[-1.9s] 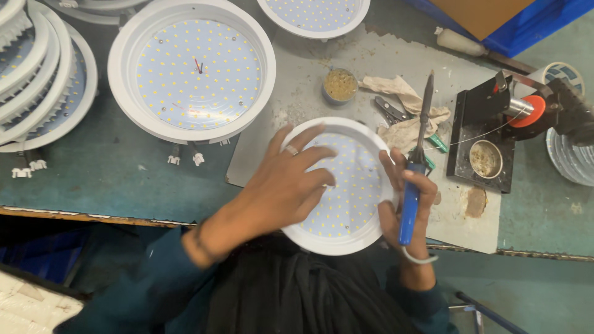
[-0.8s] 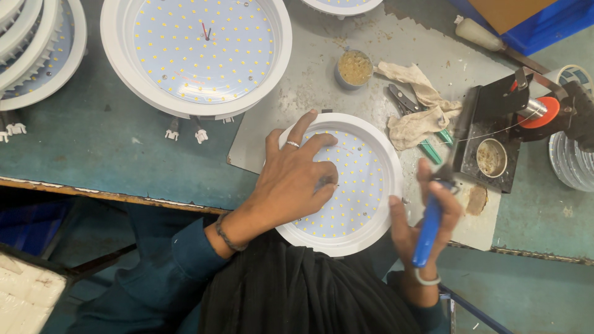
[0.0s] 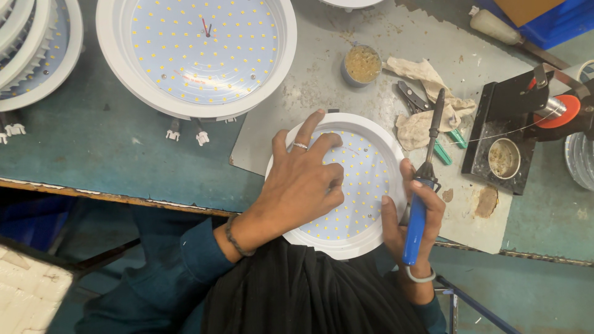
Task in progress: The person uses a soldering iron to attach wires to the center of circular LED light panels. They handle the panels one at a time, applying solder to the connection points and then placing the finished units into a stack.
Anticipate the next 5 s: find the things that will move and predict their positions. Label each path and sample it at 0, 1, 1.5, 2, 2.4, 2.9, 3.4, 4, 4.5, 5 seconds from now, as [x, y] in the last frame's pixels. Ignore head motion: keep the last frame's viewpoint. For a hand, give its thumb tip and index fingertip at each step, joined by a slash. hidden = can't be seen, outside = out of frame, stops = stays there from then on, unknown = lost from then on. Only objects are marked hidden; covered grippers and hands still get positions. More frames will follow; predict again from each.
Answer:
blue-handled soldering iron: [425, 176] [464, 222] [499, 231] [482, 221] [479, 212] [469, 238] [436, 231] [438, 232] [432, 231] [442, 232]
right hand: [384, 199]/[412, 186] [462, 257]/[484, 225] [517, 235]/[514, 226] [495, 221]/[491, 213] [492, 213]/[486, 205] [491, 243]/[490, 233] [448, 231]/[442, 218] [453, 234]/[445, 223] [444, 232]/[439, 220] [458, 234]/[450, 222]

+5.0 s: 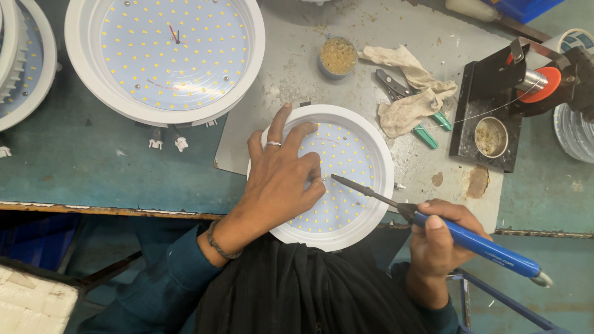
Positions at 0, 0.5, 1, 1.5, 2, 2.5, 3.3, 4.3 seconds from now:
blue-handled soldering iron: [422, 219] [489, 219] [520, 217] [541, 216] [491, 158] [458, 169] [484, 223] [539, 244]
round white LED light panel: [321, 177] [313, 188] [372, 30] outside outside stops
round white LED light panel: [171, 41] [171, 41] [171, 41] [171, 41] [186, 25] [181, 33] [332, 170] [332, 170]
left hand: [316, 182]/[310, 181] [300, 132]/[299, 102] outside outside [115, 12]/outside [103, 28]/outside [301, 123]/[288, 95] [403, 130]/[391, 132]
right hand: [437, 220]/[430, 209] [518, 236]/[517, 219] [575, 243]/[556, 223] [525, 187]/[497, 183] [483, 148]/[455, 151] [476, 155]/[445, 160] [477, 247]/[497, 214] [535, 277]/[548, 245]

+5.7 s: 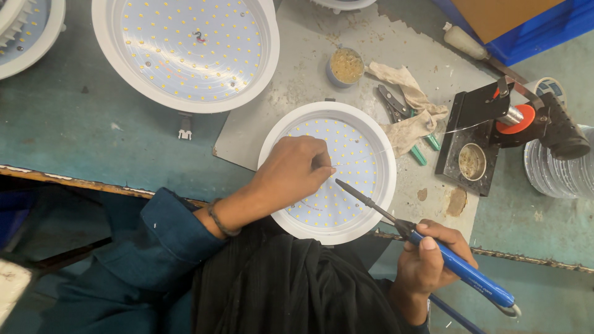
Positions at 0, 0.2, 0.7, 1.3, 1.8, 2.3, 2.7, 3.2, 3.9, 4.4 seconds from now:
blue-handled soldering iron: [418, 237] [416, 234] [412, 228] [410, 222] [407, 219] [409, 215] [434, 221] [448, 235] [442, 235] [441, 236]
thin silver solder wire: [408, 142] [408, 143] [409, 142] [407, 140] [402, 136] [402, 137] [412, 128] [413, 142] stops
left hand: [331, 170]/[324, 168] [332, 171]/[324, 169] [333, 171]/[325, 170] [330, 166]/[324, 163] [323, 158]/[321, 156] [318, 160]/[317, 155] [328, 124]/[330, 122] [307, 165]/[320, 161] [312, 190]/[321, 184] [326, 192]/[328, 189]
right hand: [429, 241]/[424, 230] [431, 239]/[423, 227] [431, 233]/[421, 222] [422, 223]/[419, 213] [412, 220]/[437, 211] [415, 213]/[415, 201] [452, 225]/[450, 215] [473, 250]/[461, 233] [463, 247]/[456, 233] [463, 248]/[452, 231]

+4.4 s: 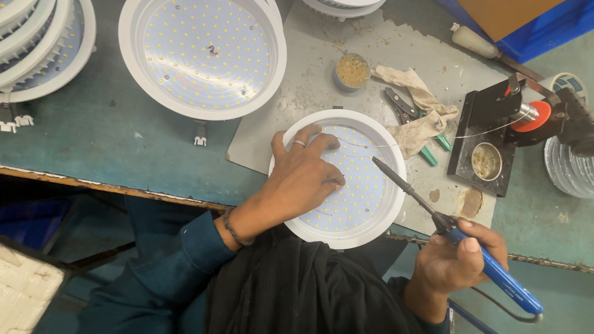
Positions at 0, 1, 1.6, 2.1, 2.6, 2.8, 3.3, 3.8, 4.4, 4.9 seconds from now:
blue-handled soldering iron: [453, 233] [452, 233] [450, 230] [435, 230] [421, 216] [419, 214] [407, 216] [426, 215] [429, 179] [417, 146]
left hand: [336, 190]/[338, 187] [332, 183]/[333, 182] [333, 181]/[330, 181] [331, 183]/[325, 185] stops
right hand: [475, 244]/[464, 228] [477, 244]/[464, 231] [473, 241]/[462, 228] [452, 234]/[446, 225] [431, 214]/[426, 206] [425, 210]/[424, 200] [409, 217]/[419, 209] [432, 213]/[430, 204] [436, 175]/[426, 167] [423, 140]/[408, 135]

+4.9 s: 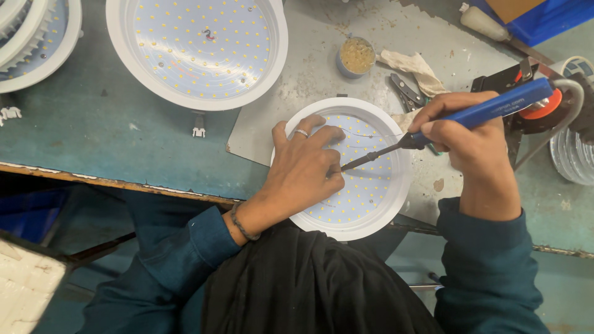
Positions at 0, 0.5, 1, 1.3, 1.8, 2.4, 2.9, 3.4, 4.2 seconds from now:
blue-handled soldering iron: [427, 136] [438, 138] [451, 157] [443, 170] [435, 175] [442, 184] [437, 186] [447, 201] [474, 207]
left hand: [335, 176]/[330, 177] [336, 180]/[331, 178] [334, 179]/[330, 179] [332, 178]/[327, 180] [332, 181]/[327, 181] [335, 177]/[331, 178] [334, 178]/[330, 180] [334, 178]/[330, 180] [333, 173]/[336, 161]
right hand: [433, 130]/[417, 124] [448, 130]/[433, 127] [462, 152]/[447, 148] [452, 168]/[439, 160] [445, 176]/[434, 166] [452, 183]/[441, 171] [444, 186]/[435, 176] [456, 204]/[449, 189] [500, 214]/[500, 202]

